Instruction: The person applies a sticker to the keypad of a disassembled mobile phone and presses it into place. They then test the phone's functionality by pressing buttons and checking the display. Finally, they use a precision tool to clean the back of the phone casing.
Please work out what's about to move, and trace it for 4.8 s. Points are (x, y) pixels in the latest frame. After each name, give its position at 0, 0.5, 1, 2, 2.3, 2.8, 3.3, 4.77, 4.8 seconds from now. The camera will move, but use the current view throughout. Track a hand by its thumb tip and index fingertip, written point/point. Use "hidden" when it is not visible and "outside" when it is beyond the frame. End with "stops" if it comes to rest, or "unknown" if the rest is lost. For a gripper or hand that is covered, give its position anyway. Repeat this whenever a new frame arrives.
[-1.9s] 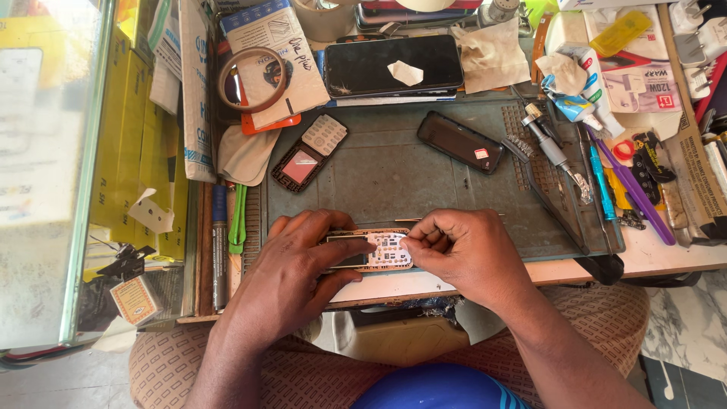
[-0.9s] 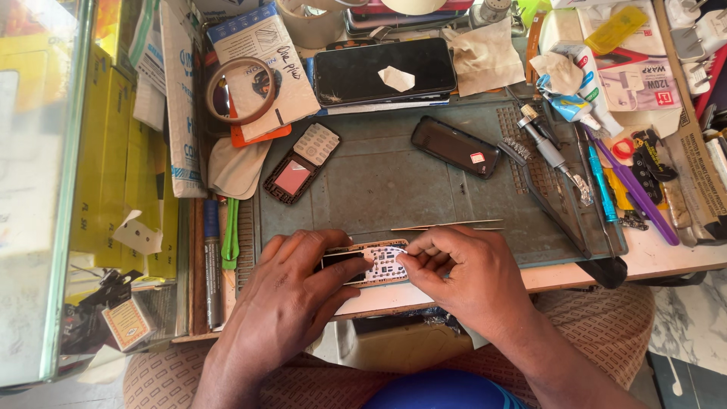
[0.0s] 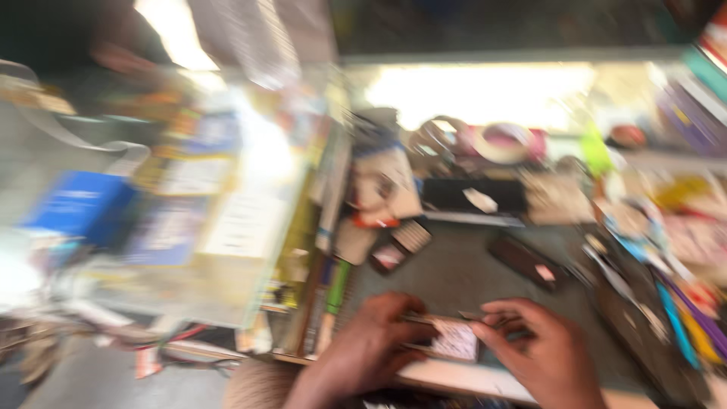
feature phone body with white keypad sheet: (437, 337) (421, 337) (445, 306) (471, 329) (473, 330) (477, 333) (475, 335) (482, 345) (482, 346)
left hand: (421, 360)/(432, 333) (405, 359)/(417, 335) (440, 356)/(450, 329) (490, 339)/(464, 279) (489, 336)/(469, 288) (493, 338)/(475, 290) (492, 334)/(475, 297) (477, 333)/(484, 298) (478, 334)/(485, 298)
right hand: (473, 329)/(477, 301) (453, 312)/(456, 278) (469, 300)/(475, 265) (511, 351)/(501, 307) (514, 341)/(499, 308) (517, 336)/(498, 312) (514, 337)/(496, 318) (498, 355)/(494, 364) (498, 355)/(494, 365)

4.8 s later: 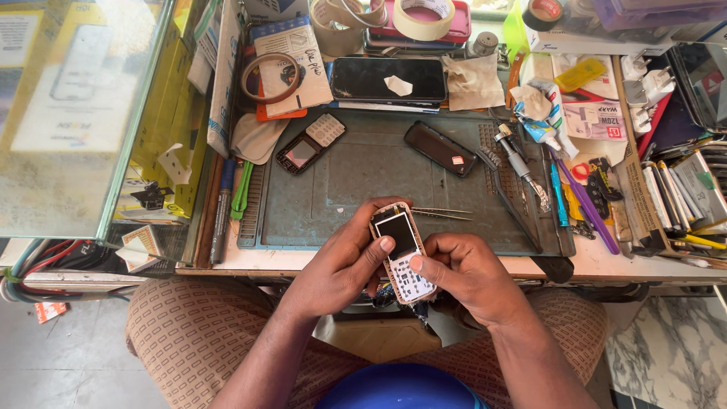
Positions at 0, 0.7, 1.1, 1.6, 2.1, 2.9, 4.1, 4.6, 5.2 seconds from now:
feature phone body with white keypad sheet: (402, 252) (411, 232) (405, 228) (423, 234) (418, 235) (416, 235) (417, 235) (423, 241) (414, 230)
left hand: (396, 237)/(406, 204) (409, 243)/(410, 216) (404, 242)/(398, 203) (419, 253)/(413, 210) (415, 251)/(411, 204) (415, 251)/(409, 207) (414, 249)/(409, 206) (418, 255)/(416, 216) (406, 253)/(409, 211)
right hand: (418, 261)/(415, 271) (422, 248)/(412, 252) (427, 252)/(417, 243) (429, 252)/(421, 242) (427, 251)/(418, 235) (429, 255)/(418, 237) (424, 257)/(409, 231) (418, 256)/(411, 243) (423, 251)/(413, 233)

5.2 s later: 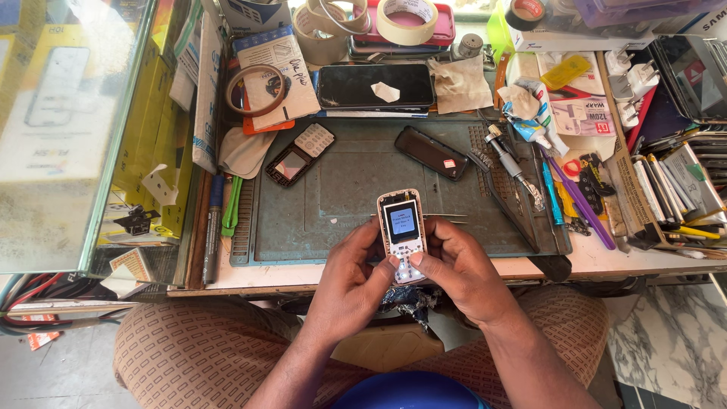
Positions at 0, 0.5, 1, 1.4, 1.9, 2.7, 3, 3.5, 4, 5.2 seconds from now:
feature phone body with white keypad sheet: (403, 236) (401, 235) (402, 234) (412, 224) stops
left hand: (396, 260)/(397, 217) (387, 253)/(402, 240) (389, 253)/(401, 239) (399, 264)/(407, 234) (400, 263)/(407, 244) (404, 264)/(410, 242) (397, 245)/(410, 239) (396, 239)/(409, 247) (402, 265)/(411, 243) (405, 247)/(410, 245)

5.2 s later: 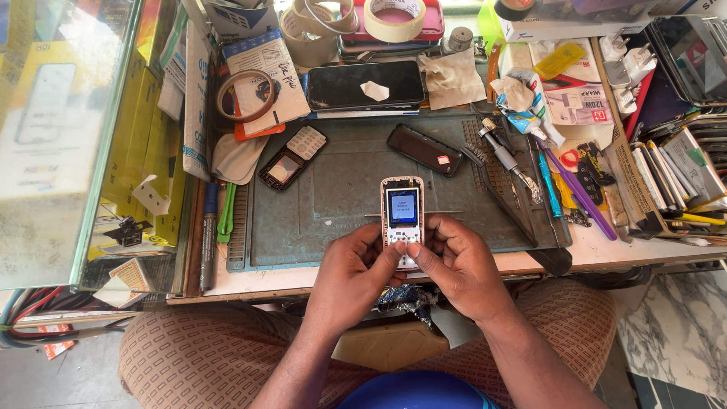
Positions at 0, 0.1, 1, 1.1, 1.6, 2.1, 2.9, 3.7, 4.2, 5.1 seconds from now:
feature phone body with white keypad sheet: (403, 223) (404, 223) (359, 214) (321, 210) (268, 223) (321, 226) (332, 226) (338, 232) (339, 234) (342, 238)
black phone front cover with keypad: (293, 157) (293, 157) (293, 157) (293, 157) (284, 165) (367, 171) (463, 193) (532, 187) (493, 183) (498, 195)
left hand: (398, 245)/(403, 243) (401, 245)/(405, 243) (364, 235)/(370, 228) (329, 226)/(337, 222) (277, 231)/(273, 204) (284, 228)/(328, 217) (303, 230)/(332, 200) (309, 233)/(340, 213) (314, 233)/(346, 217) (315, 235)/(347, 216)
right hand: (412, 248)/(405, 231) (413, 248)/(404, 231) (408, 229)/(399, 214) (387, 210)/(383, 191) (302, 165)/(273, 141) (363, 179)/(364, 153) (497, 196)/(463, 162) (567, 204)/(557, 147) (482, 208)/(502, 151) (503, 206)/(493, 170)

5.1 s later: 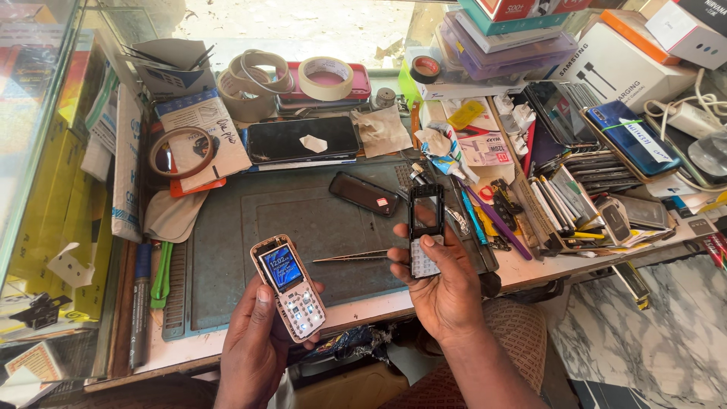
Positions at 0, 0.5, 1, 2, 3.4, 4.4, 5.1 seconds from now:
feature phone body with white keypad sheet: (289, 287) (297, 290) (310, 298) (330, 303) (357, 306) (333, 283) (346, 305)
black phone front cover with keypad: (426, 231) (404, 236) (315, 294) (332, 300) (357, 312) (333, 279) (346, 298)
left hand: (260, 288)/(292, 265) (275, 299)/(297, 257) (306, 308)/(311, 268) (310, 306)/(323, 285) (335, 302)/(340, 293) (322, 280)/(314, 244) (333, 308)/(326, 298)
right hand: (431, 239)/(420, 209) (436, 237)/(395, 214) (326, 325)/(318, 268) (328, 330)/(313, 283) (354, 310)/(360, 294) (362, 302)/(358, 272) (362, 315)/(357, 277)

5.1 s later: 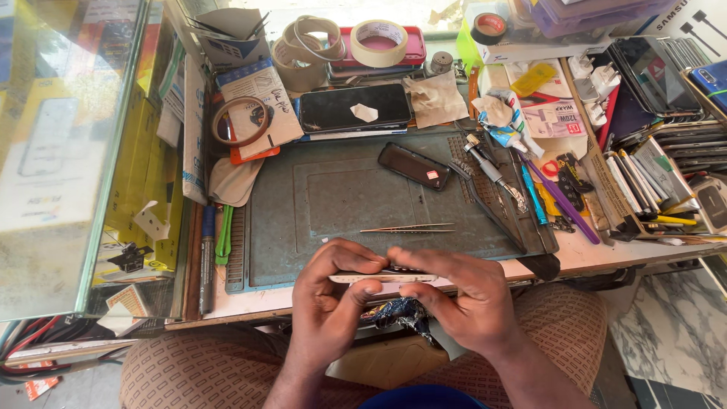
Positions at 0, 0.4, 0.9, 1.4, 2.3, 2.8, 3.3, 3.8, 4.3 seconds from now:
feature phone body with white keypad sheet: (392, 279) (381, 257) (370, 241) (369, 236) (370, 235) (371, 231) (371, 231) (372, 230) (375, 226)
black phone front cover with keypad: (392, 273) (382, 253) (370, 241) (369, 236) (370, 235) (371, 231) (371, 231) (372, 230) (375, 226)
left hand: (379, 281)/(373, 271) (352, 264)/(352, 225) (350, 238)/(364, 235) (350, 233)/(362, 225) (366, 262)/(357, 221) (366, 264)/(351, 214) (363, 262)/(341, 205) stops
right hand: (408, 291)/(405, 253) (421, 282)/(411, 258) (393, 260)/(382, 251) (387, 250)/(376, 249) (381, 254)/(373, 244) (381, 254)/(372, 241) (390, 249)/(376, 239) (382, 251)/(372, 235) (391, 245)/(379, 229)

